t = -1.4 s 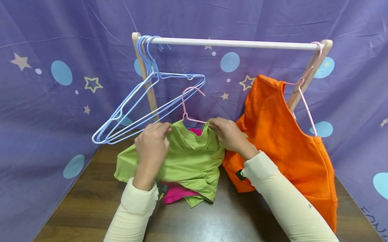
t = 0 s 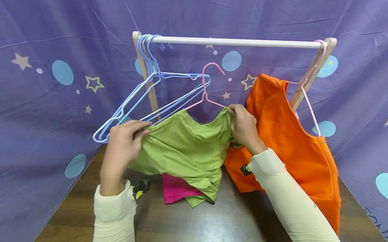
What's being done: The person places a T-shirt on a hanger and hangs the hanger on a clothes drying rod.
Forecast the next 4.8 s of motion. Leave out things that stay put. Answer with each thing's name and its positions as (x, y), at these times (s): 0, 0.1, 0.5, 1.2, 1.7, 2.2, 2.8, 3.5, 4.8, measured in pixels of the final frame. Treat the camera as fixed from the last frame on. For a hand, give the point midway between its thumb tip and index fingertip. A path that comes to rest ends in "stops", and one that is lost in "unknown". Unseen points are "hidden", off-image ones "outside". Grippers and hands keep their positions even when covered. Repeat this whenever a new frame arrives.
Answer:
pink hanger: (205, 99) (206, 99) (209, 96) (215, 93) (221, 90) (211, 97) (200, 104) (191, 105) (181, 107)
left hand: (146, 127) (145, 127) (142, 127) (133, 129) (128, 133) (138, 131) (161, 123) (154, 124) (145, 128)
right hand: (225, 109) (225, 108) (228, 106) (234, 104) (238, 102) (231, 106) (222, 112) (227, 113) (236, 111)

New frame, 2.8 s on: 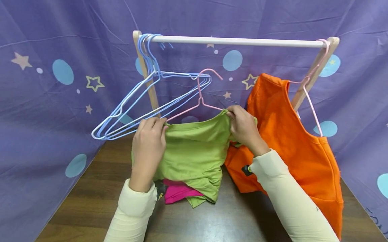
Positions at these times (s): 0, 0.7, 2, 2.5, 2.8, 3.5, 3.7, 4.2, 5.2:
pink hanger: (201, 104) (192, 105) (181, 107) (189, 109) (192, 108) (191, 106) (191, 106) (192, 112) (197, 112)
left hand: (162, 123) (154, 124) (145, 127) (152, 129) (154, 128) (154, 126) (155, 124) (155, 126) (163, 129)
right hand: (223, 112) (227, 113) (237, 111) (228, 113) (215, 115) (219, 115) (219, 115) (223, 123) (222, 117)

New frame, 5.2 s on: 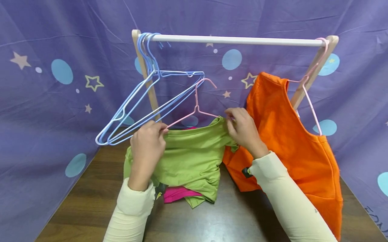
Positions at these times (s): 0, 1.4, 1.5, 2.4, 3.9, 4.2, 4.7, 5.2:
green T-shirt: (189, 158) (188, 160) (188, 160) (196, 158) (246, 160) (258, 156) (270, 150) (269, 154)
pink hanger: (197, 111) (202, 109) (202, 109) (215, 101) (271, 70) (279, 69) (291, 71) (290, 79)
left hand: (163, 129) (170, 130) (171, 131) (127, 115) (121, 113) (118, 114) (118, 116) (119, 117)
right hand: (221, 116) (191, 111) (192, 111) (205, 103) (258, 76) (269, 73) (281, 77) (283, 83)

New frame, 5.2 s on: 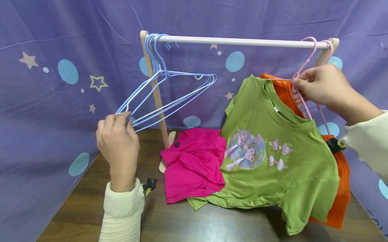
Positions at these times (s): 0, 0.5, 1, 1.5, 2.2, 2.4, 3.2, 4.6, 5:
blue hanger: (169, 94) (168, 94) (174, 93) (177, 91) (183, 88) (184, 86) (190, 112) (185, 116) (185, 117)
left hand: (125, 117) (126, 117) (139, 117) (148, 122) (158, 122) (159, 122) (154, 132) (149, 136) (148, 136)
right hand: (287, 84) (288, 89) (291, 90) (291, 89) (256, 99) (247, 105) (218, 130) (216, 138) unknown

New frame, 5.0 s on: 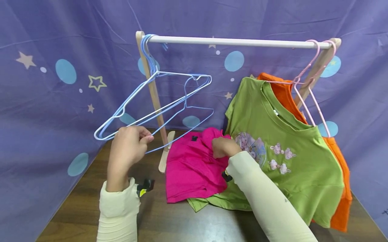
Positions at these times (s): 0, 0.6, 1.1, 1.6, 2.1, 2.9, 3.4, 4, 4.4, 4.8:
blue hanger: (184, 118) (182, 118) (182, 118) (181, 117) (181, 116) (182, 119) (181, 128) (181, 127) (180, 124) (176, 120)
left hand: (147, 137) (144, 138) (145, 137) (143, 137) (143, 137) (141, 139) (134, 141) (135, 141) (132, 137) (127, 132)

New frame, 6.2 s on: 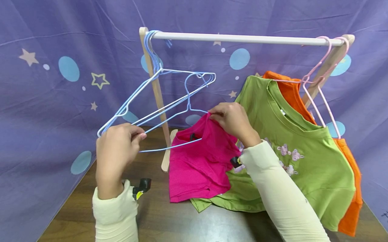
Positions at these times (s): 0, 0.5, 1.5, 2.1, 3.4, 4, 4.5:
blue hanger: (186, 122) (185, 121) (195, 121) (199, 118) (218, 105) (225, 104) (225, 107)
magenta T-shirt: (202, 159) (203, 158) (202, 157) (201, 156) (207, 154) (197, 152) (192, 151)
left hand: (140, 134) (138, 132) (151, 133) (154, 130) (188, 146) (171, 133) (164, 129)
right hand: (204, 115) (208, 115) (204, 111) (201, 110) (218, 103) (223, 104) (223, 109)

